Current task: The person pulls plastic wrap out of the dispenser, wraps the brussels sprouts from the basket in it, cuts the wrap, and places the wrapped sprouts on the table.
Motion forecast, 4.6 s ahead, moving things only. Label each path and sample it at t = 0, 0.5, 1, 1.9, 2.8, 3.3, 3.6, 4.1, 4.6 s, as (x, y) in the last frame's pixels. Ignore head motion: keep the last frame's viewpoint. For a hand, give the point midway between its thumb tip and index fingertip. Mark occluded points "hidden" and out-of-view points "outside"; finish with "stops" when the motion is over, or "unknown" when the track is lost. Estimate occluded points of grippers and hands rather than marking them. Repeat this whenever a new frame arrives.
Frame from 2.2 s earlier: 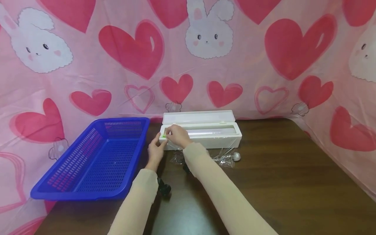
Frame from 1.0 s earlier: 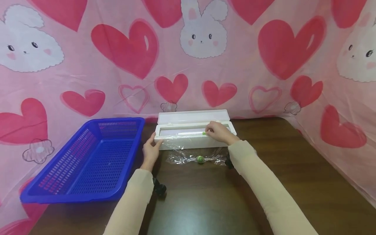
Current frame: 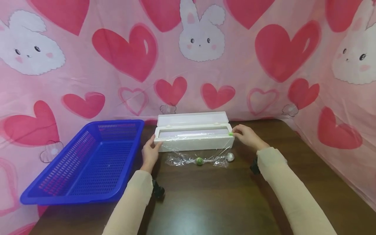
sheet of clear plastic wrap: (197, 155) (197, 155) (197, 155) (197, 153) (197, 154) (197, 156) (197, 159) (197, 161) (197, 164)
left hand: (156, 139) (157, 138) (157, 139) (160, 141) (159, 144) (159, 153) (159, 158) (159, 165) (160, 170)
right hand: (234, 134) (234, 135) (233, 132) (228, 138) (231, 140) (232, 150) (234, 158) (235, 167) (232, 171)

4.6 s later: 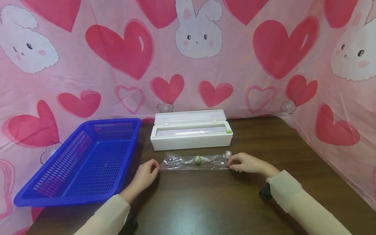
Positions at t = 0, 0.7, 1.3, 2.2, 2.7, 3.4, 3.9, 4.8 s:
left hand: (157, 169) (162, 166) (192, 155) (196, 161) (194, 162) (194, 164) (193, 165) (192, 169)
right hand: (230, 169) (224, 160) (206, 152) (199, 160) (199, 162) (199, 162) (198, 169) (198, 169)

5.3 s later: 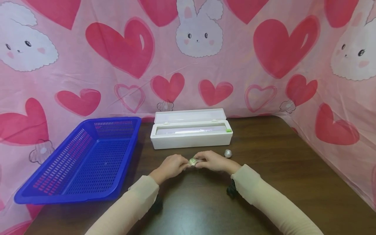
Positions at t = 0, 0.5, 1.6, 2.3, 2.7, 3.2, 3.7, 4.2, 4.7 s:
left hand: (188, 170) (190, 170) (189, 168) (191, 158) (194, 163) (193, 162) (192, 158) (191, 158) (189, 158)

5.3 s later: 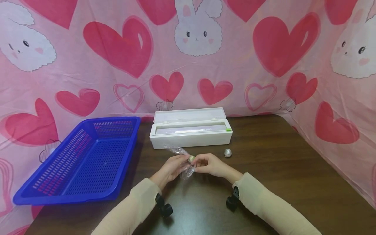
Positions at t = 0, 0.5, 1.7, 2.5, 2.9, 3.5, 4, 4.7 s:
sheet of clear plastic wrap: (189, 160) (189, 160) (187, 153) (185, 153) (183, 153) (185, 153) (189, 150) (192, 152)
right hand: (193, 170) (193, 169) (190, 154) (191, 159) (191, 160) (192, 159) (193, 157) (196, 159)

